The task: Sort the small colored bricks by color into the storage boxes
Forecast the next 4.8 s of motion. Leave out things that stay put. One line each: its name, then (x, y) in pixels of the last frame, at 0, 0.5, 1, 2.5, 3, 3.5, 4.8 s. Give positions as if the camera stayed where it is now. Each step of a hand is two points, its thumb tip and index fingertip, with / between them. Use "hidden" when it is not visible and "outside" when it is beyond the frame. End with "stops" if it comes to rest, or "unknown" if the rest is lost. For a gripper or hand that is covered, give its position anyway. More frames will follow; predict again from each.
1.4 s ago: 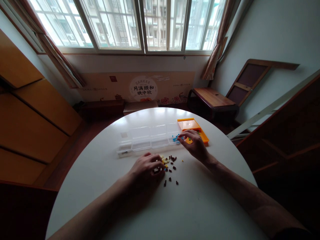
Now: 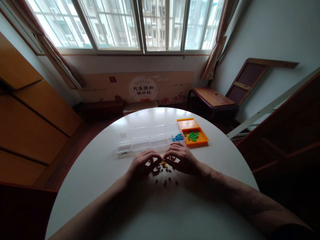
small blue brick: (163, 159) (178, 139) hidden hidden hidden hidden hidden
left hand: (160, 161)/(160, 161) (155, 161)/(153, 161) (156, 172)/(156, 172) (158, 160)/(159, 158) (158, 161)/(160, 160) (161, 162)/(161, 159) (155, 149)/(155, 149)
right hand: (165, 160)/(165, 161) (178, 139)/(179, 141) (177, 143)/(176, 144) (174, 160)/(174, 160) (173, 162)/(172, 161) (168, 161)/(168, 159) (177, 156)/(177, 159)

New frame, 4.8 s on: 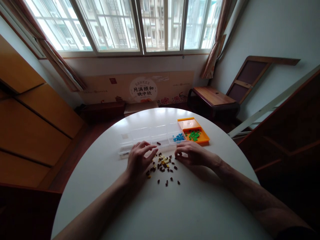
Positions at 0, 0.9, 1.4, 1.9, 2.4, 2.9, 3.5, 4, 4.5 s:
small brown brick: hidden (171, 156) (167, 157) (164, 155) (155, 145) (157, 145) (157, 145) hidden hidden
small brown brick: hidden hidden hidden hidden hidden (168, 158) (166, 158) (155, 146) hidden
left hand: (157, 149)/(157, 148) (159, 156)/(160, 156) (163, 158)/(163, 157) (162, 155)/(162, 155) (155, 147)/(155, 145) (165, 160)/(165, 158) (163, 159)/(164, 159) (154, 146)/(155, 146) (163, 157)/(162, 155)
right hand: (178, 156)/(178, 158) (175, 153)/(174, 155) (169, 158)/(171, 157) (169, 158)/(171, 156) (172, 157)/(172, 157) (169, 161)/(170, 160) (169, 160)/(170, 159) (172, 158)/(170, 158) (169, 156)/(169, 156)

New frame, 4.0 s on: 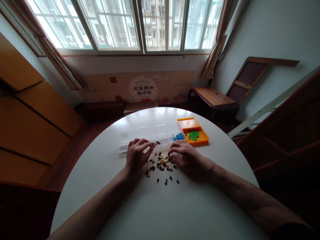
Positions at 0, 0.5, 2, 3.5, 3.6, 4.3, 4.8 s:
small brown brick: hidden hidden (168, 160) (156, 144) (156, 144) hidden hidden
left hand: (154, 145)/(154, 146) (162, 156)/(161, 154) (155, 147)/(156, 145) (156, 144)/(155, 145) (157, 142)/(157, 144) (162, 155)/(162, 152) (163, 157)/(165, 154)
right hand: (171, 157)/(169, 157) (169, 155)/(168, 156) (169, 160)/(170, 161) (170, 156)/(169, 154) (170, 155)/(170, 155) (171, 150)/(171, 152) (168, 154)/(171, 153)

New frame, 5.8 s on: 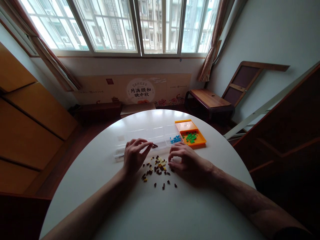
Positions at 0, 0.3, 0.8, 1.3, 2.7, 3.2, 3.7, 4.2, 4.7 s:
small brown brick: hidden hidden hidden hidden (167, 158) (166, 159) (154, 147) hidden hidden
left hand: (151, 144)/(152, 144) (152, 145)/(153, 145) (162, 157)/(161, 156) (162, 159)/(164, 158) (165, 161)/(164, 158) (165, 161)/(165, 159) (154, 146)/(154, 147) (155, 148)/(156, 147) (156, 151)/(157, 152)
right hand: (169, 164)/(172, 163) (169, 164)/(170, 165) (168, 156)/(169, 158) (167, 158)/(168, 157) (169, 159)/(168, 158) (168, 160)/(168, 159) (183, 162)/(183, 160) (182, 165)/(182, 166) (183, 164)/(182, 164)

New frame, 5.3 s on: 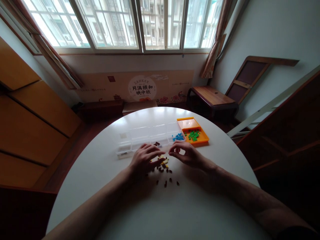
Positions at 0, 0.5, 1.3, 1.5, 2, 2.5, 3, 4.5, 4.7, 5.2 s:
tiny yellow brick: (170, 153) (165, 156) (152, 148) (147, 144) (141, 144) hidden hidden hidden hidden hidden
left hand: (164, 159)/(165, 154) (165, 159)/(163, 158) (152, 148)/(152, 149) (145, 143)/(145, 145) (140, 144)/(140, 145) (146, 149)/(148, 149) (155, 161)/(155, 162) (160, 159)/(160, 158) (161, 161)/(162, 160) (161, 162)/(162, 162)
right hand: (170, 154)/(171, 155) (166, 157)/(167, 158) (167, 163)/(167, 163) (168, 168)/(167, 168) (165, 168)/(166, 168) (165, 168)/(166, 168) (167, 169)/(168, 165) (169, 158)/(168, 157) (169, 159)/(166, 157) (165, 161)/(165, 161)

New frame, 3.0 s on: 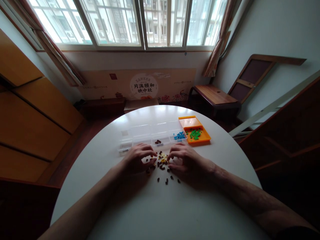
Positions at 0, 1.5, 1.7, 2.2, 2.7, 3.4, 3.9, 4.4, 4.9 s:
small yellow brick: hidden hidden hidden hidden hidden (162, 161) (162, 162) (163, 161) (150, 142)
left hand: (156, 158)/(156, 159) (161, 156)/(161, 156) (162, 159)/(163, 157) (162, 159)/(163, 160) (161, 159)/(160, 161) (159, 161)/(160, 162) (160, 164)/(161, 163) (162, 162)/(162, 163) (149, 143)/(149, 144)
right hand: (168, 167)/(169, 163) (170, 156)/(169, 155) (170, 157)/(168, 155) (167, 159)/(166, 158) (168, 154)/(167, 152) (169, 154)/(169, 156) (171, 153)/(171, 155) (171, 153)/(172, 155) (174, 149)/(172, 152)

